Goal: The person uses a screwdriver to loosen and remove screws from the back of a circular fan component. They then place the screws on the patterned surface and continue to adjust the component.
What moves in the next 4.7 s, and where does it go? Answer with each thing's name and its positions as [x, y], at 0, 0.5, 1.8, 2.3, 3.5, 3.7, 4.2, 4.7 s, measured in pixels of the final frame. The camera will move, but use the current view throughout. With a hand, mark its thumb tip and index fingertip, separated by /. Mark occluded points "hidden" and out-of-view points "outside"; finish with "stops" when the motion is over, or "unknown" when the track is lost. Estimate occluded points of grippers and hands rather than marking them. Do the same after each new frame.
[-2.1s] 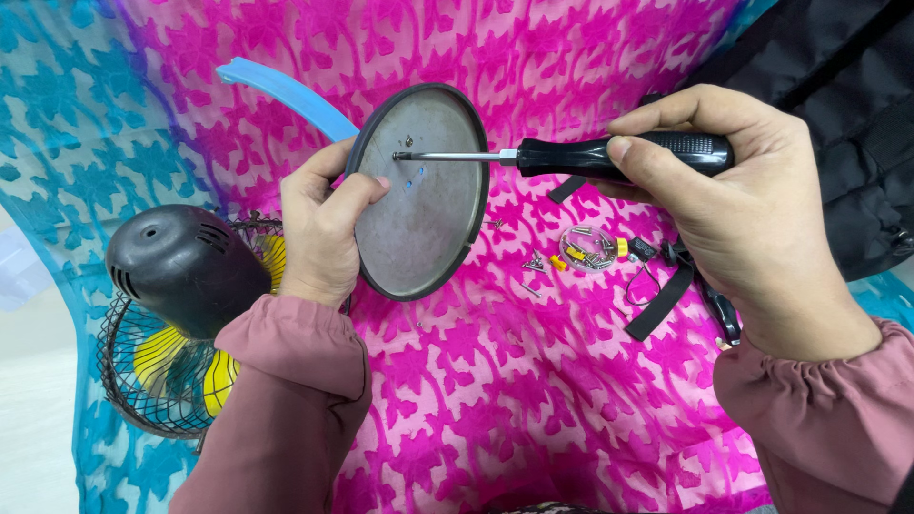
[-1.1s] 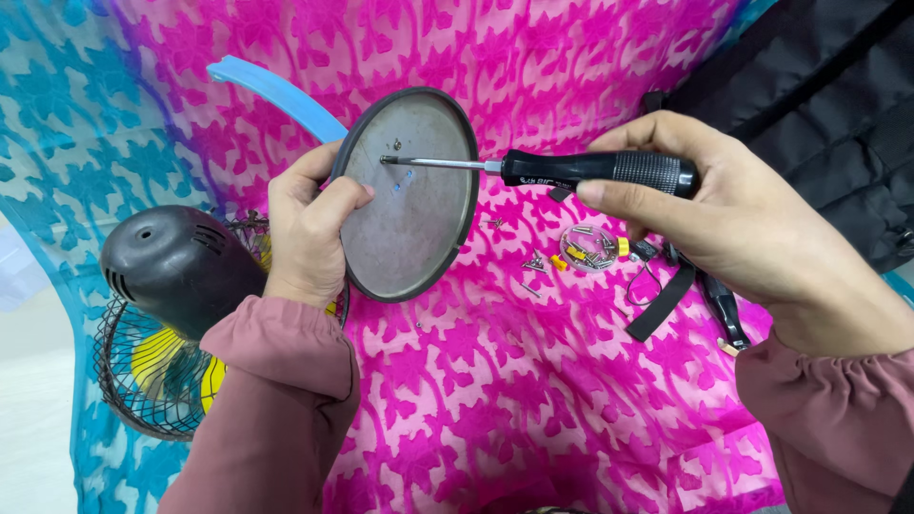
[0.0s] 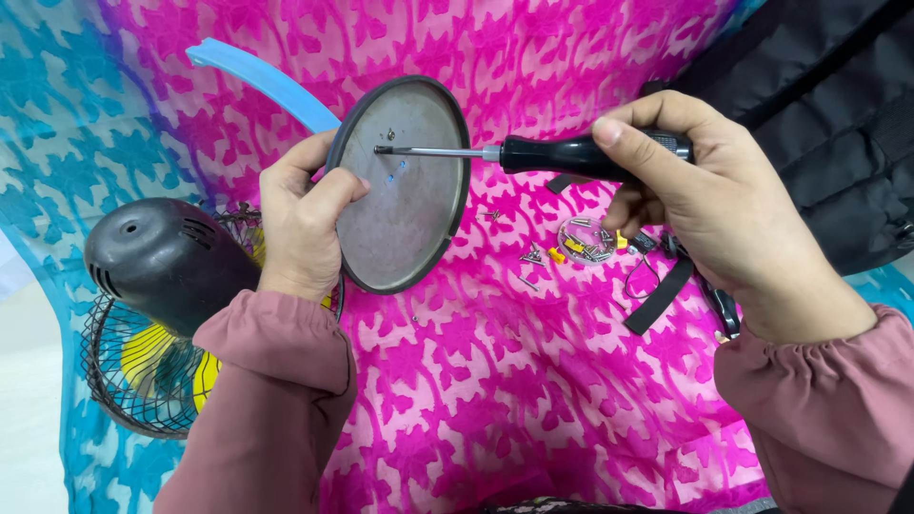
round metal fan base with blue arm: [398, 186] [398, 188] [389, 183] [386, 181] [379, 182] [385, 185] [387, 181] [379, 163]
black-handled screwdriver: [540, 154] [538, 156] [530, 154] [525, 158] [512, 166] [527, 161] [516, 166] [505, 177]
left hand: [354, 180]/[367, 136] [352, 182]/[366, 141] [336, 181]/[355, 136] [330, 183]/[349, 134] [322, 186]/[339, 139] [332, 188]/[347, 142] [337, 187]/[346, 137] [333, 182]/[338, 132]
right hand: [610, 134]/[600, 131] [607, 135]/[589, 133] [588, 155]/[576, 138] [584, 167]/[567, 141] [559, 198]/[555, 158] [561, 165]/[554, 144] [564, 188]/[541, 160] [549, 213]/[516, 167]

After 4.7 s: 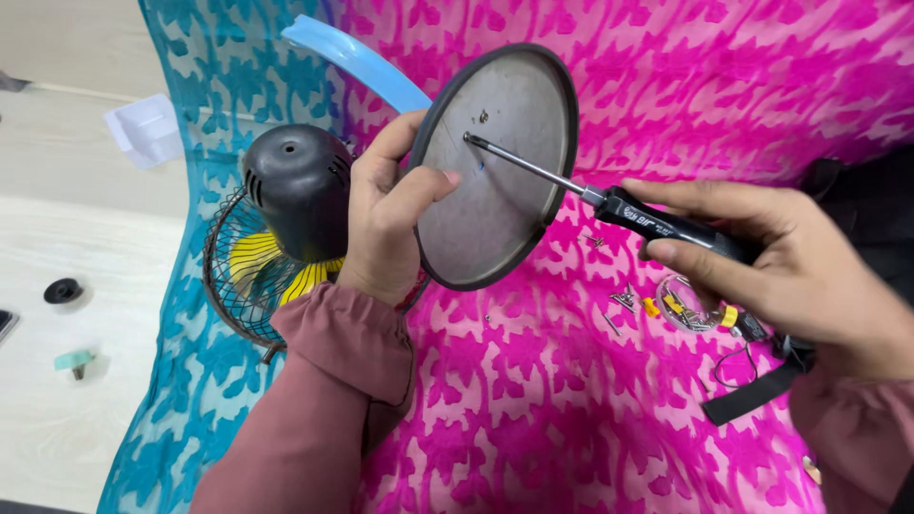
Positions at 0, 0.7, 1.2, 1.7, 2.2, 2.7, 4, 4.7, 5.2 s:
round metal fan base with blue arm: [494, 167] [496, 161] [480, 155] [483, 161] [478, 161] [480, 159] [470, 193] stops
black-handled screwdriver: [620, 208] [622, 190] [617, 191] [612, 206] [614, 194] [608, 202] [592, 242] stops
left hand: [444, 178]/[460, 125] [435, 190]/[443, 124] [419, 191]/[428, 129] [420, 204]/[439, 142] [414, 200]/[435, 144] [415, 201]/[437, 147] [423, 184]/[448, 141] stops
right hand: [660, 261]/[636, 200] [680, 221]/[644, 180] [691, 235]/[650, 195] [675, 203]/[639, 200] [687, 198]/[648, 197] [683, 193]/[638, 198] [644, 292]/[619, 272] [668, 254]/[625, 264] [650, 279]/[618, 262]

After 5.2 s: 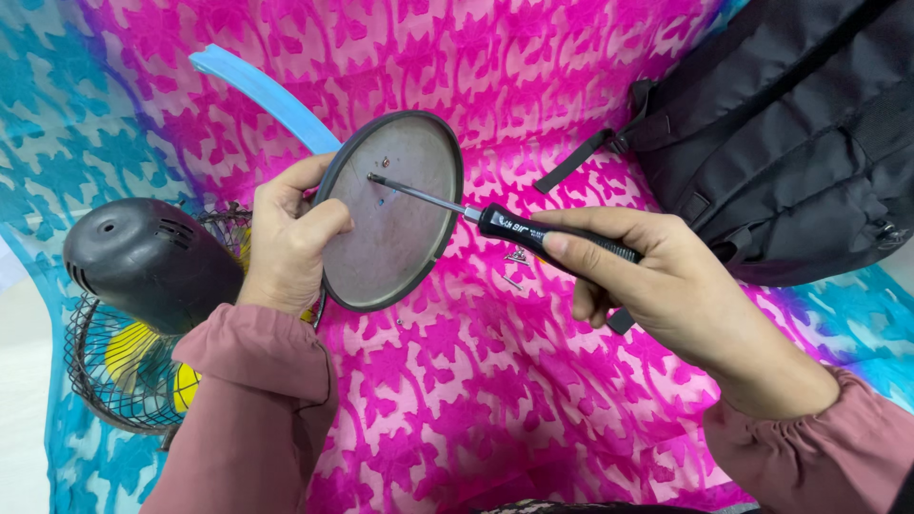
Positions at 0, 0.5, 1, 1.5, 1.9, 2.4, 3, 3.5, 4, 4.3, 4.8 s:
black-handled screwdriver: [506, 226] [503, 237] [493, 240] [492, 236] [495, 244] [506, 233] [497, 235] [498, 232] [498, 227] [500, 235] [478, 240]
left hand: [343, 211]/[362, 161] [344, 217]/[364, 166] [329, 211]/[347, 159] [327, 215]/[351, 168] [330, 212]/[349, 157] [331, 211]/[350, 156] [330, 211]/[348, 155] [330, 212]/[347, 155] [327, 213]/[347, 160] [323, 216]/[348, 163] [315, 218]/[338, 164]
right hand: [564, 244]/[537, 236] [539, 283]/[521, 228] [537, 268]/[506, 235] [556, 230]/[518, 232] [531, 288]/[513, 236] [534, 278]/[518, 227] [527, 274]/[510, 231] [529, 272]/[512, 227] [530, 274]/[516, 215] [548, 232]/[505, 256] [525, 270]/[494, 251]

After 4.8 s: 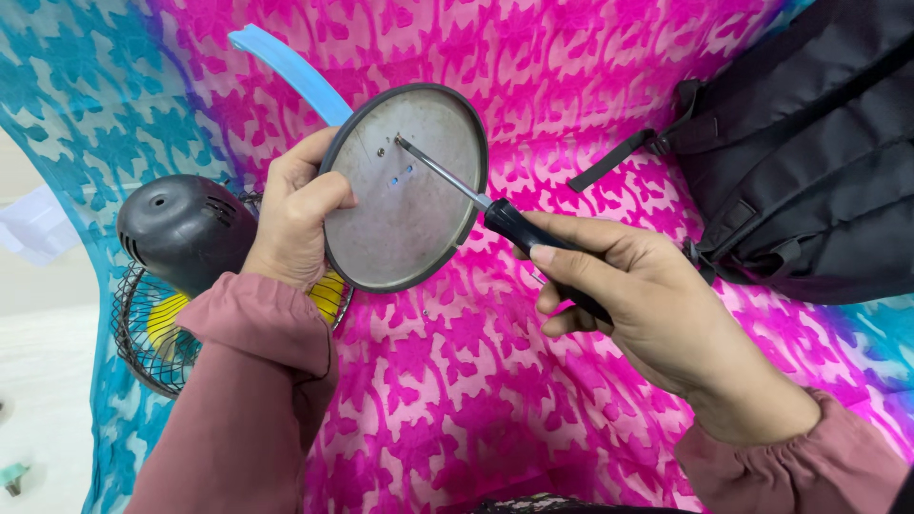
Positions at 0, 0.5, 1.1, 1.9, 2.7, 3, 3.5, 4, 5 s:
round metal fan base with blue arm: [404, 187] [408, 191] [401, 186] [405, 198] [408, 194] [421, 188] [436, 187] stops
black-handled screwdriver: [508, 223] [528, 218] [523, 218] [529, 237] [522, 220] [535, 222] [558, 230] [543, 230] [539, 225]
left hand: [349, 191]/[374, 139] [351, 194]/[378, 144] [339, 197]/[366, 137] [347, 215]/[372, 155] [353, 203]/[381, 148] [372, 185]/[398, 137] [393, 177]/[419, 138] stops
right hand: [555, 256]/[523, 236] [583, 256]/[557, 214] [582, 209]/[526, 261] [558, 247]/[521, 236] [543, 241]/[523, 217] [563, 212]/[535, 246] [583, 276]/[570, 219] [573, 272]/[563, 220] [564, 268]/[550, 211]

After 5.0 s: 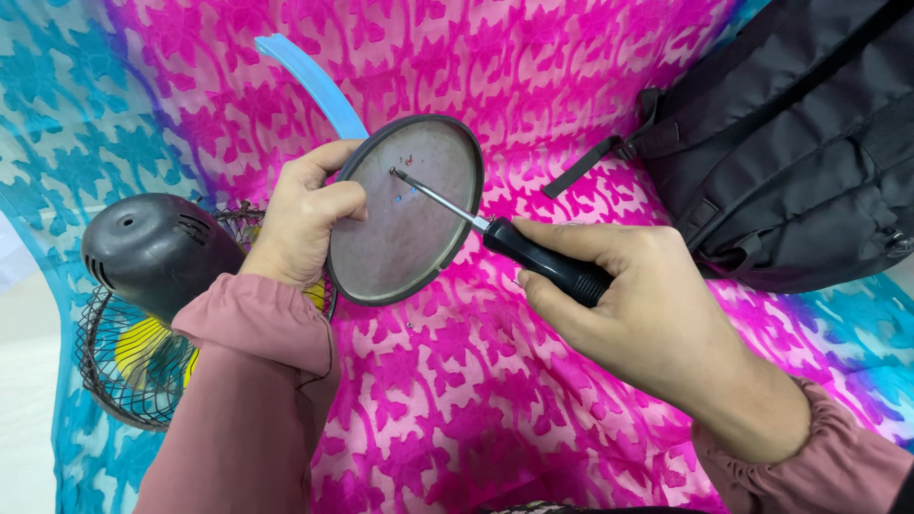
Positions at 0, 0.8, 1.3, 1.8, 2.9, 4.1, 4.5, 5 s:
round metal fan base with blue arm: [404, 210] [383, 208] [377, 209] [376, 205] [377, 219] stops
black-handled screwdriver: [506, 240] [499, 230] [486, 241] [483, 236] [483, 263] [475, 271] stops
left hand: [357, 200]/[386, 159] [323, 204]/[356, 161] [314, 204]/[347, 154] [317, 197]/[349, 159] [315, 217]/[353, 166] [314, 223]/[347, 172] [322, 227]/[351, 171] [325, 227]/[355, 172]
right hand: [531, 281]/[516, 226] [546, 241]/[514, 240] [559, 223]/[499, 253] [520, 287]/[533, 238] [538, 265]/[508, 283] [503, 306]/[492, 305] [516, 289]/[499, 282] [500, 331]/[481, 246]

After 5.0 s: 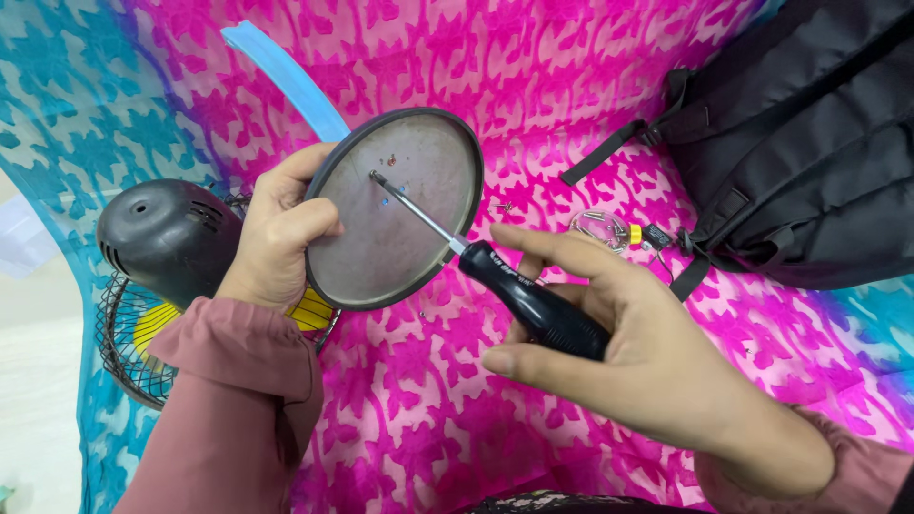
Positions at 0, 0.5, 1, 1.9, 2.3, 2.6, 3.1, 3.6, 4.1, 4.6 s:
round metal fan base with blue arm: [393, 208] [391, 209] [392, 208] [378, 195] [378, 194] [383, 199] [386, 207] [388, 205] [380, 197] [381, 198]
black-handled screwdriver: [488, 267] [494, 258] [497, 274] [488, 246] [486, 238] [494, 249] [490, 266] [487, 268] [480, 256] [497, 234]
left hand: [331, 219]/[364, 159] [327, 221]/[359, 161] [331, 214]/[364, 163] [310, 204]/[344, 143] [309, 200]/[342, 138] [319, 204]/[351, 146] [323, 207]/[358, 155] [326, 208]/[360, 154] [312, 200]/[345, 143] [313, 204]/[344, 141]
right hand: [513, 340]/[495, 244] [524, 300]/[504, 247] [553, 258]/[509, 307] [572, 275]/[540, 281] [542, 294]/[540, 244] [569, 237]/[536, 294] [540, 266]/[489, 301] [521, 308]/[491, 281] [530, 302]/[498, 291] [575, 233]/[520, 272]

